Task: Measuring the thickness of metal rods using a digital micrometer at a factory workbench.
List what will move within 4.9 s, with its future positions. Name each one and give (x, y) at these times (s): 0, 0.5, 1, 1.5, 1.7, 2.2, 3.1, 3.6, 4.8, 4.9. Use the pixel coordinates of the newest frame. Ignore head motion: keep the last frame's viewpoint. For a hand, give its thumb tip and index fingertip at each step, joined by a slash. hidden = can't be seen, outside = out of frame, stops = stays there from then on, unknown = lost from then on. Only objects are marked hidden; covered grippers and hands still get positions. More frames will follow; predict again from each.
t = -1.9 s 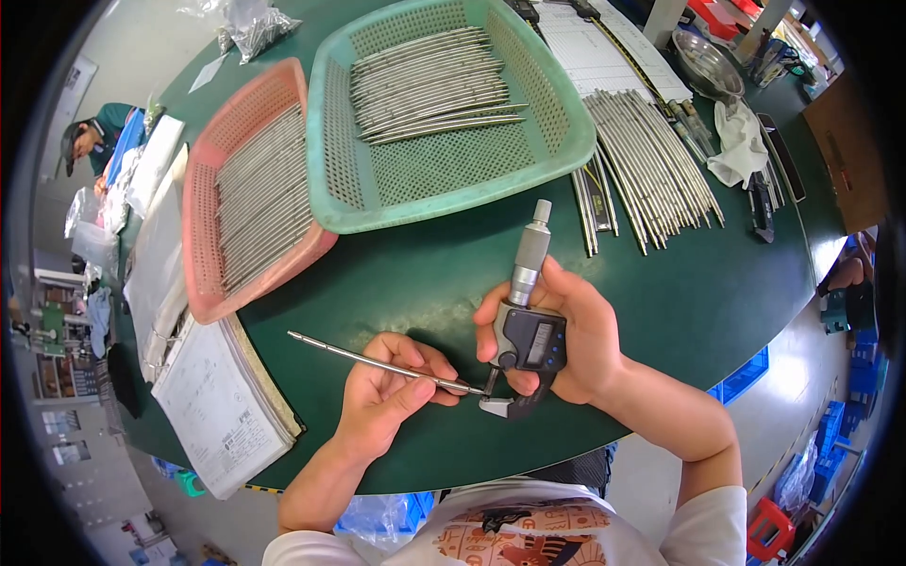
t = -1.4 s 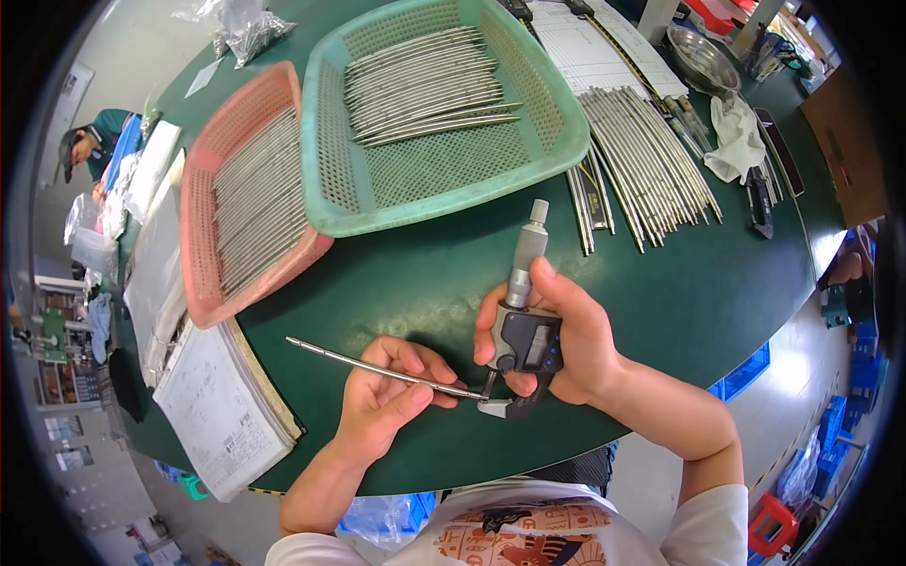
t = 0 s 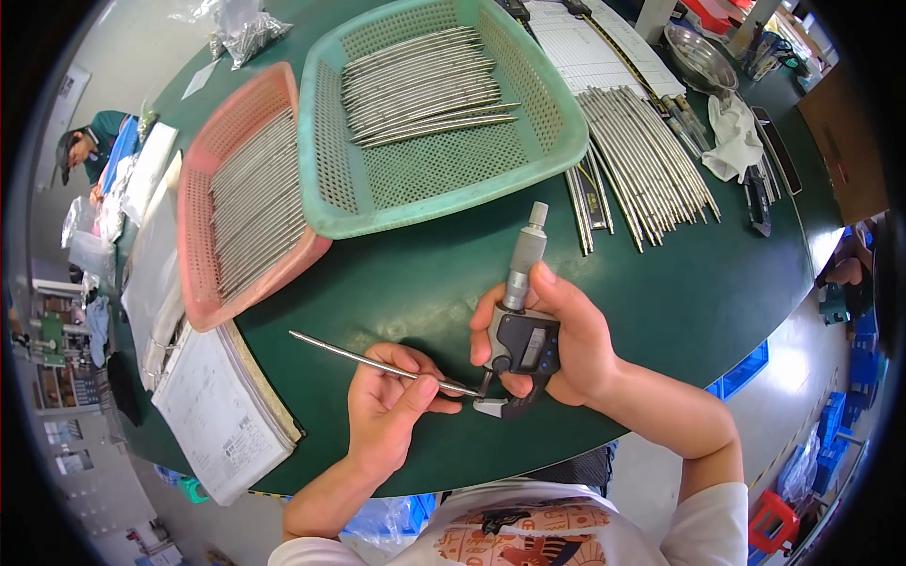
left hand: (428, 378)/(412, 364) (430, 390)/(415, 364) (434, 385)/(418, 365) (428, 393)/(415, 361) (433, 393)/(418, 363) (406, 380)/(419, 368) (413, 380)/(376, 334) unknown

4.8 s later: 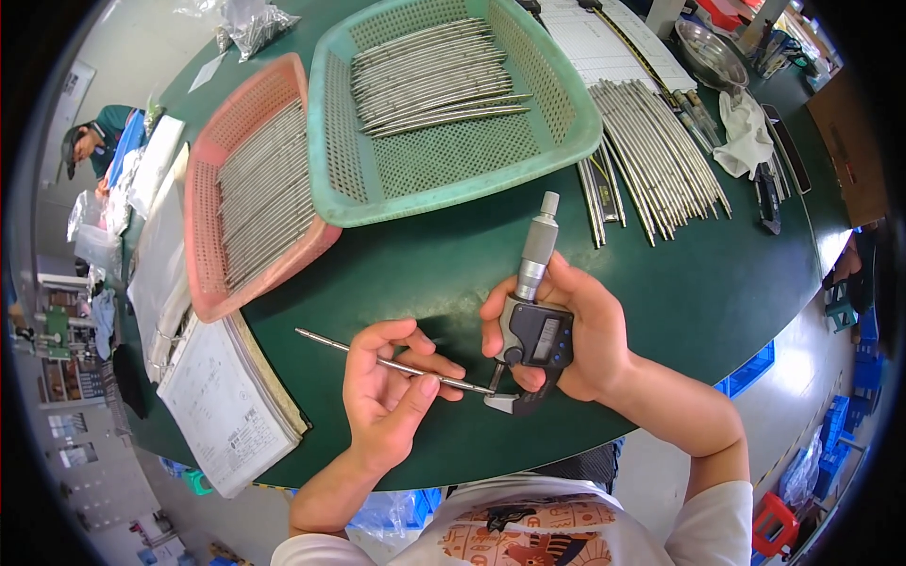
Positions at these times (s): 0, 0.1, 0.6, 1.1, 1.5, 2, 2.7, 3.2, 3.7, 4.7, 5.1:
digital micrometer: (535, 330) (535, 330) (530, 330) (550, 289) (526, 293) (528, 294) (538, 291) (544, 292) (546, 297) (542, 324) (541, 324)
thin metal rod: (394, 365) (394, 365) (394, 362) (445, 274) (460, 95) (454, 124) (442, 132) stops
thin metal rod: hidden hidden hidden hidden hidden hidden hidden hidden (364, 336) (392, 359) (389, 360)
left hand: (435, 378)/(409, 323) (436, 378)/(410, 324) (429, 379)/(410, 322) (504, 314)/(572, 274) (428, 117)/(454, 83) (453, 138)/(448, 117) (263, 154)/(262, 157) (257, 203)/(257, 202) (358, 327)/(367, 325) (397, 354)/(400, 349) (391, 355)/(398, 348)
right hand: (560, 245)/(493, 311) (561, 246)/(493, 314) (548, 247)/(492, 317) (577, 224)/(518, 253) (561, 224)/(495, 269) (561, 224)/(494, 271) (572, 222)/(514, 264) (579, 221)/(521, 262) (578, 226)/(515, 272) (567, 241)/(503, 305) unknown

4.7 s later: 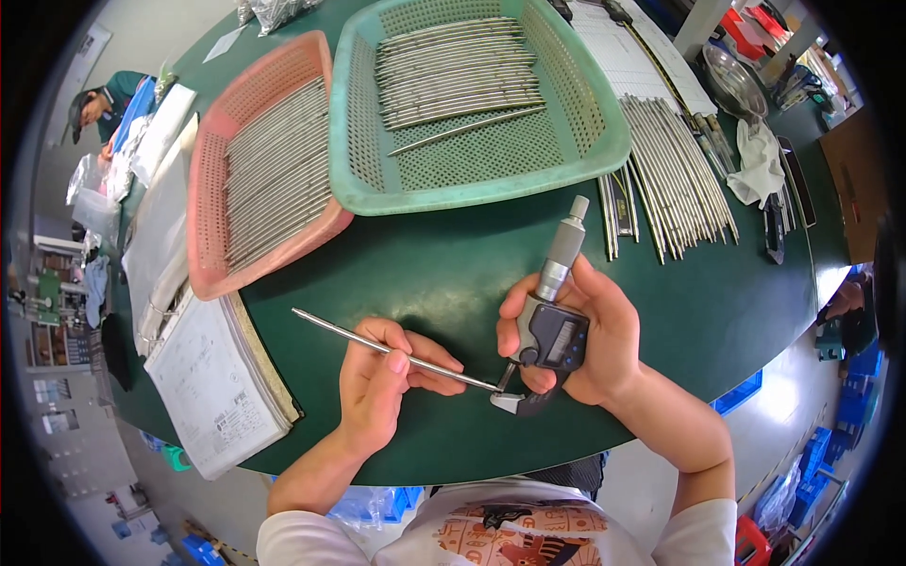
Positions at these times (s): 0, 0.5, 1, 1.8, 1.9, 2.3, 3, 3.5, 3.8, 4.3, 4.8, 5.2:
thin metal rod: (395, 354) (392, 354) (395, 351) (392, 356) (391, 357) (396, 359) (377, 372) (385, 363) (390, 358) (397, 350) (397, 348) (394, 355)
left hand: (400, 348)/(403, 343) (395, 349)/(402, 342) (396, 348)/(400, 341) (420, 369)/(403, 340) (421, 371)/(403, 341) (426, 374)/(410, 341) (388, 405)/(399, 362) unknown

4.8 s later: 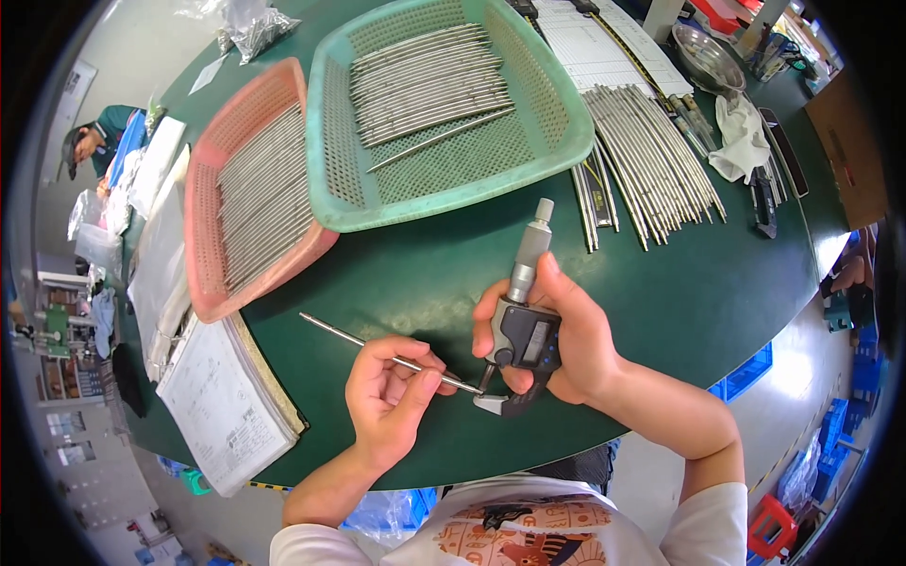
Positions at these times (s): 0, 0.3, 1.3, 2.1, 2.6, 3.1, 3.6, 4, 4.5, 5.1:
digital micrometer: (524, 333) (529, 330) (525, 333) (525, 336) (524, 333) (527, 333) (523, 336) (520, 325) (515, 316) (532, 306)
thin metal rod: (389, 355) (386, 363) (384, 368) (386, 370) (387, 373) (386, 372) (386, 370) (277, 332) (445, 156) hidden
left hand: (434, 376)/(421, 349) (435, 383)/(420, 348) (438, 385)/(422, 347) (440, 385)/(434, 345) (446, 396)/(425, 331) unknown
right hand: (552, 250)/(485, 316) (552, 250)/(486, 311) (548, 251)/(485, 314) (544, 253)/(483, 323) (542, 254)/(480, 314) (543, 252)/(482, 316) (539, 256)/(484, 323) (539, 250)/(477, 307) (532, 247)/(473, 301) (556, 236)/(498, 281)

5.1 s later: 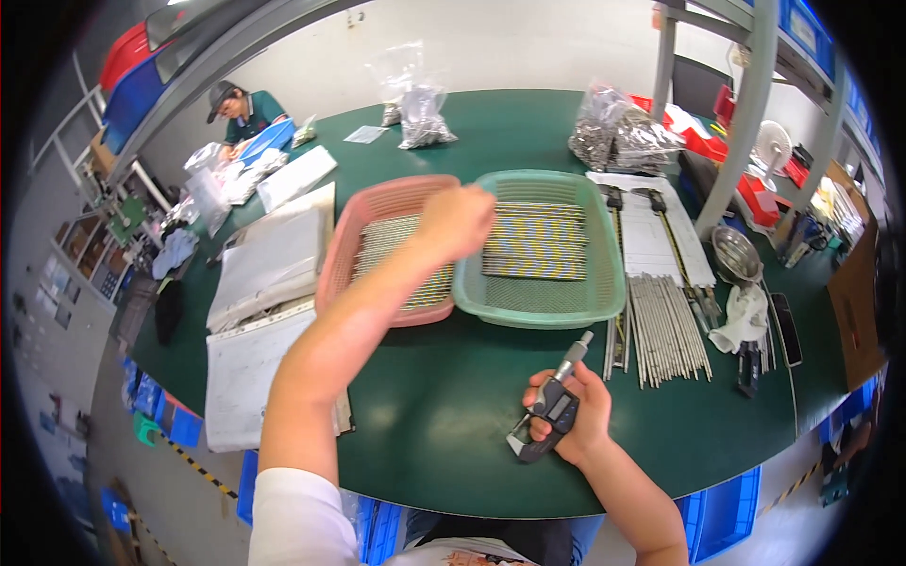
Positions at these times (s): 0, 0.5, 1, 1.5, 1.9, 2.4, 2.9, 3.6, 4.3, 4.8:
digital micrometer: (553, 403) (576, 394) (573, 393) (556, 400) (554, 412) stops
thin metal rod: hidden hidden hidden (434, 375) (445, 401) stops
left hand: (487, 219)/(483, 216) (420, 255)/(419, 257) (394, 248)/(394, 247) (456, 385)/(462, 386) (465, 412)/(469, 414) (469, 418)/(473, 416) (474, 425)/(469, 414) (473, 429)/(472, 416) (473, 420)/(470, 417) (473, 421)/(468, 419)
right hand: (582, 362)/(537, 380) (597, 351)/(562, 368) (590, 349)/(557, 367) (592, 354)/(540, 379) (586, 368)/(536, 393) (588, 362)/(533, 394) stops

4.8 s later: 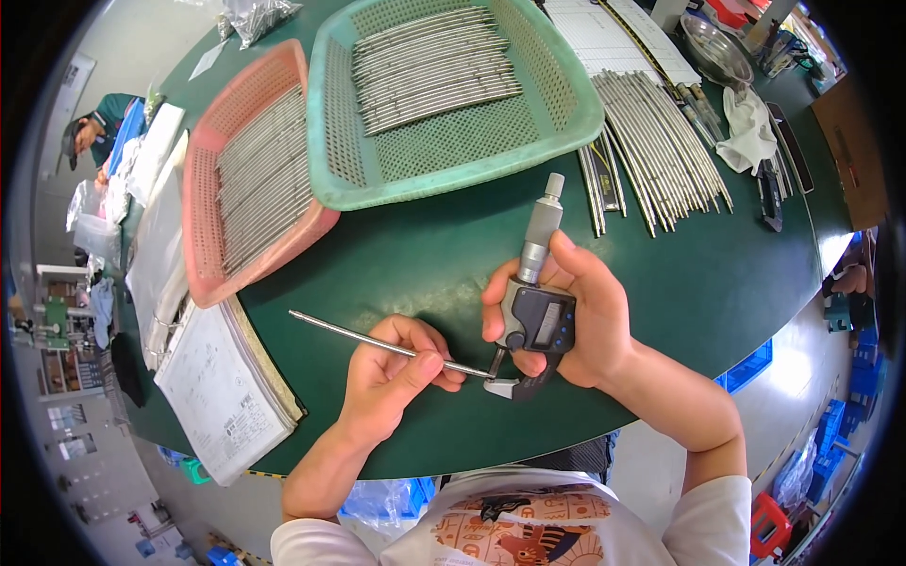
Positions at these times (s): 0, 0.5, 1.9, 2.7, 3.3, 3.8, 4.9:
digital micrometer: (537, 314) (534, 315) (499, 304) (521, 298) (529, 294) (541, 296) (539, 309)
thin metal rod: (391, 347) (394, 343) (614, 179) hidden hidden hidden hidden
left hand: (433, 357)/(428, 350) (437, 358)/(425, 342) (651, 167)/(630, 173) (257, 194)/(261, 192) (216, 170)/(206, 170) (398, 331)/(396, 326) (403, 343)/(404, 332)
right hand: (565, 227)/(496, 299) (559, 232)/(494, 302) (513, 235)/(466, 274) (543, 219)/(478, 276) (554, 218)/(491, 272) (567, 220)/(508, 272) (568, 222)/(498, 289)

